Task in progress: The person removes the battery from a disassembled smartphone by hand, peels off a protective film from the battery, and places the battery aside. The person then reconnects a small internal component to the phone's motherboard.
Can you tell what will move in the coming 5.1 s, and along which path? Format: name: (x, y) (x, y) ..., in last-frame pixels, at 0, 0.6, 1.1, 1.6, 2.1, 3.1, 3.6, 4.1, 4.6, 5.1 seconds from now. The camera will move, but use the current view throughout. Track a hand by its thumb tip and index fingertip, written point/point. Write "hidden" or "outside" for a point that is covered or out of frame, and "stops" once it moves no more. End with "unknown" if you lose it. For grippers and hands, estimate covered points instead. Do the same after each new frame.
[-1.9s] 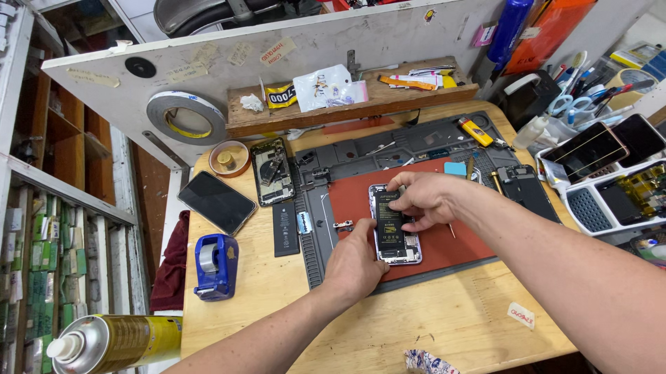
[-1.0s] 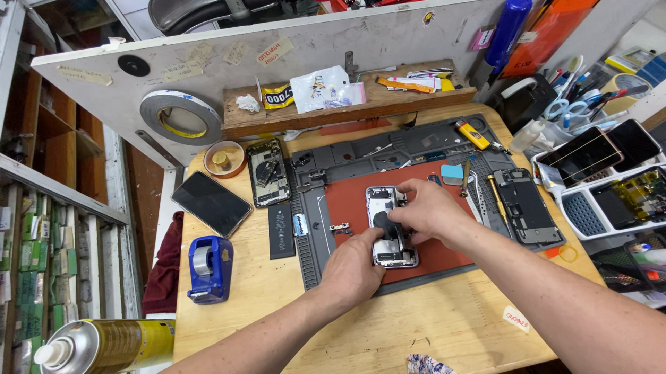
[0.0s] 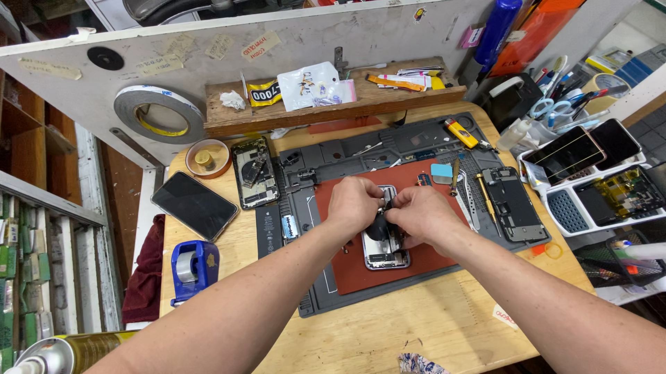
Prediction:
black phone battery: (392, 229) (392, 230) (393, 230) (393, 229) (392, 229) (424, 198) (412, 223) (412, 224) (416, 223) (432, 228)
left hand: (380, 202)/(380, 195) (377, 202)/(380, 194) (373, 202)/(381, 194) (380, 204)/(380, 195) (375, 197)/(379, 195) (389, 183)/(390, 184) (414, 204)/(418, 204) (416, 201)/(417, 208) (422, 204)/(422, 209) (437, 207)/(443, 214)
right hand: (390, 217)/(391, 213) (387, 217)/(389, 214) (388, 217)/(390, 213) (389, 217)/(390, 215) (384, 218)/(389, 218) (431, 191)/(424, 190) (429, 200)/(427, 186) (497, 226)/(499, 222) (488, 231)/(491, 230) (515, 185)/(511, 186)

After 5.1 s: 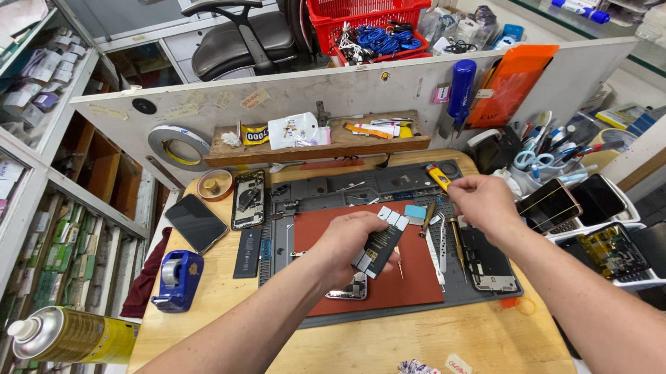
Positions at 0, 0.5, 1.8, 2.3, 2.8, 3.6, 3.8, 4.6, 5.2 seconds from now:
black phone battery: (381, 242) (391, 239) (392, 227) (390, 223) (388, 221) (381, 227) (384, 227) (385, 227) (387, 217)
left hand: (381, 223)/(389, 228) (399, 234)/(404, 229) (402, 216)/(410, 214) (398, 215)/(405, 208) (396, 215)/(405, 206) (391, 224)/(398, 218) (393, 225)/(399, 220) (397, 222)/(403, 215) (395, 211)/(403, 203)
right hand: (449, 190)/(447, 191) (401, 210)/(397, 208) (386, 189)/(394, 194) (388, 192)/(393, 193) (387, 202)/(395, 198) (395, 205)/(401, 199) (396, 199)/(399, 200) (398, 201)/(401, 203) (394, 182)/(396, 188)

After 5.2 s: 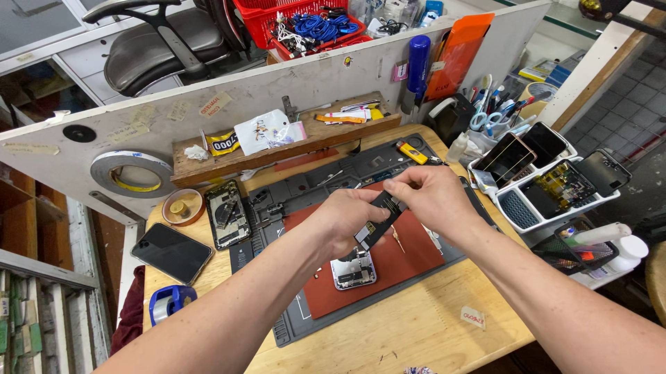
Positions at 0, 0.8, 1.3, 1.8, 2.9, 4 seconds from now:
black phone battery: (379, 219) (376, 211) (370, 215) (372, 218) (382, 211) (388, 193)
right hand: (386, 185)/(390, 191) (384, 184)/(387, 186) (389, 189)/(390, 191) (390, 186)/(387, 192) (394, 186)/(396, 185) (403, 189)/(408, 188)

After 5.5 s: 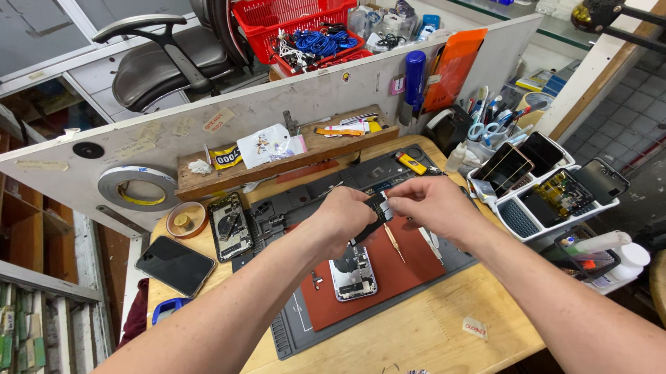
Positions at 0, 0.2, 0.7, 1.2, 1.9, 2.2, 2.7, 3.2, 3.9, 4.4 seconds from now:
black phone battery: (371, 215) (377, 210) (379, 207) (386, 225) (387, 232) (393, 226) (395, 215) (364, 229) (392, 214) (388, 222)
left hand: (378, 215)/(383, 216) (376, 221)/(383, 217) (369, 224)/(374, 221) (388, 219)/(397, 222) (392, 230)/(400, 230) (394, 232)/(399, 234) (388, 226)/(396, 218) (370, 227)/(377, 230) (387, 226)/(385, 225) (386, 213)/(398, 211)
right hand: (391, 203)/(386, 201) (390, 201)/(392, 204) (398, 211)/(402, 203) (437, 195)/(433, 189) (405, 205)/(400, 209) (407, 211)/(407, 207) (411, 205)/(419, 205) (439, 191)/(432, 194) (408, 217)/(413, 207) (442, 209)/(428, 203)

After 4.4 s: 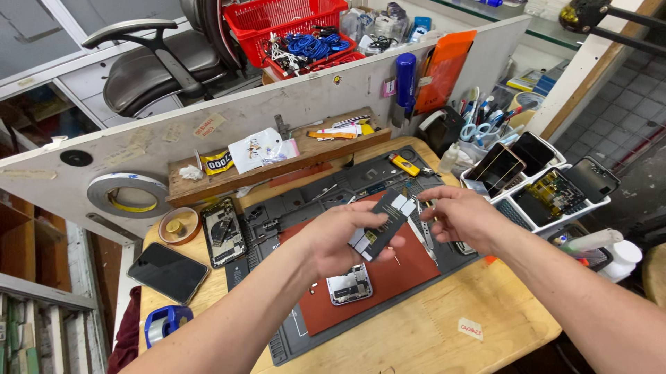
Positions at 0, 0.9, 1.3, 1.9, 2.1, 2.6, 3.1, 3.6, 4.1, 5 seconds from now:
black phone battery: (382, 224) (274, 307) (260, 316) stops
small flex cable component: (313, 287) (313, 287) (280, 275) (280, 259) (289, 241) (322, 231) stops
left hand: (380, 215)/(393, 212) (277, 303)/(280, 298) (286, 285)/(284, 273) (285, 269)/(283, 269) (296, 248)/(297, 247) (321, 235)/(325, 233) (321, 234)/(323, 233) (324, 233)/(322, 230) (330, 235)/(326, 225) (334, 229)/(334, 227)
right hand: (437, 210)/(423, 204) (410, 230)/(407, 229) (389, 235)/(396, 240) (399, 242)/(400, 239) (400, 243)/(400, 237) (388, 240)/(390, 237) (375, 235)/(378, 232) (348, 232)/(355, 223) (347, 232)/(355, 219) (353, 253)/(350, 240)

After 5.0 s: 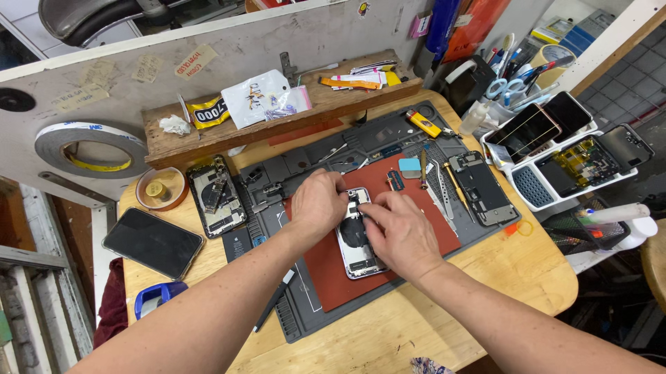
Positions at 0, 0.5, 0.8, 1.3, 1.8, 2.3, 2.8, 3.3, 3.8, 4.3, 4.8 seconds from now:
left hand: (342, 195)/(341, 192) (345, 199)/(341, 191) (348, 201)/(341, 192) (347, 201)/(340, 192) (348, 201)/(341, 190) (349, 207)/(342, 191) (333, 205)/(332, 196) stops
right hand: (367, 224)/(363, 209) (362, 236)/(361, 214) (375, 224)/(375, 215) (368, 202)/(369, 198) (369, 202)/(369, 199) (368, 201)/(369, 198) (371, 217)/(375, 210) (367, 203)/(367, 200) stops

